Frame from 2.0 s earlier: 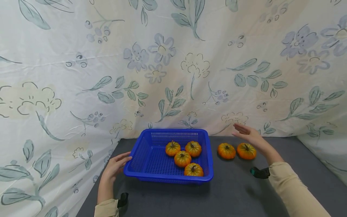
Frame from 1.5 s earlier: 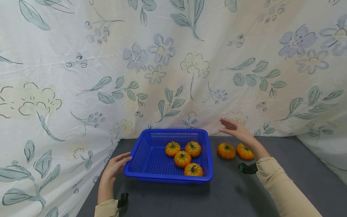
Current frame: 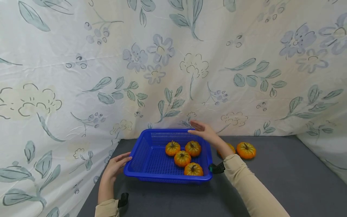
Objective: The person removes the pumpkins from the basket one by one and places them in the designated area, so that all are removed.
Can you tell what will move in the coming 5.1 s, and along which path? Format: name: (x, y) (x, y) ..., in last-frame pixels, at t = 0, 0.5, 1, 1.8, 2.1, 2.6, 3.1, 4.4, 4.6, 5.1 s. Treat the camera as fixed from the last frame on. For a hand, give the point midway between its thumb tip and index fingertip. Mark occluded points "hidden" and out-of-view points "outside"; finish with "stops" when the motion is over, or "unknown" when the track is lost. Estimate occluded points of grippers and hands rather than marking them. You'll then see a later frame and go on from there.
right hand: (191, 126) (185, 128) (181, 139) (180, 149) (181, 150) (180, 152) (181, 153) (182, 158) (182, 157) (181, 154)

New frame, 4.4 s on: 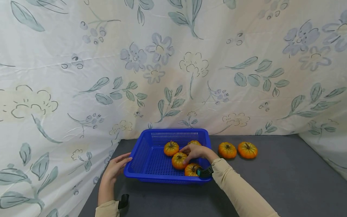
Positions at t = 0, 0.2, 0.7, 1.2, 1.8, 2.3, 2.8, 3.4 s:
small orange pumpkin: (180, 160) (180, 160) (178, 157) (179, 150) (182, 144) (190, 140) (200, 136) (216, 134)
right hand: (183, 158) (183, 158) (182, 154) (182, 147) (185, 141) (194, 138) (205, 133) (222, 131)

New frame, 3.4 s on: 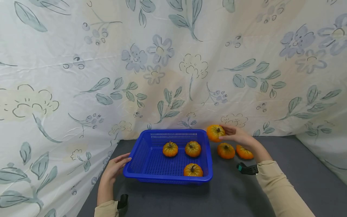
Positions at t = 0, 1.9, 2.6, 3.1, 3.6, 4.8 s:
small orange pumpkin: (215, 133) (260, 145) (262, 149) (264, 151) (264, 151) (264, 154)
right hand: (221, 131) (268, 143) unknown

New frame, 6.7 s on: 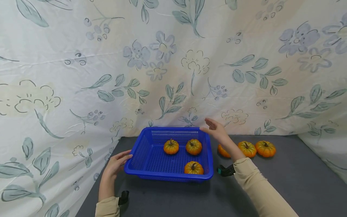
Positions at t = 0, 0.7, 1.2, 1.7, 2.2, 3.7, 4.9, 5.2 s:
small orange pumpkin: (194, 147) (194, 147) (194, 147) (194, 147) (193, 148) (189, 148) (187, 147) (186, 145)
right hand: (205, 123) (193, 127) (193, 134) (193, 139) (192, 142) (192, 147) (191, 147) (191, 145)

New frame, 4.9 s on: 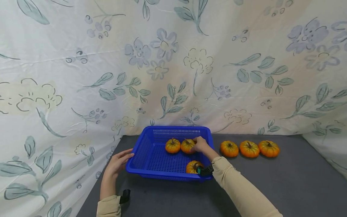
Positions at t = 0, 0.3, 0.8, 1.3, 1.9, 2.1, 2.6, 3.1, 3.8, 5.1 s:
small orange pumpkin: (189, 146) (188, 144) (188, 140) (189, 138) (198, 136) (202, 136) (214, 138) (224, 145) (229, 157) (230, 158)
right hand: (193, 146) (192, 144) (192, 140) (193, 138) (203, 136) (207, 136) (219, 138) (230, 145) (236, 156) (235, 157)

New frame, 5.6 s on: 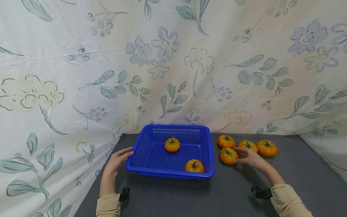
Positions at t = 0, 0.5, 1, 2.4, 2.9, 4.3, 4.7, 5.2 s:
small orange pumpkin: (195, 167) (195, 167) (195, 167) (195, 167) (195, 167) (195, 167) (189, 166) (187, 165)
right hand: (235, 155) (236, 153) (233, 143) (203, 124) (193, 128) (189, 158) (190, 164) (189, 165)

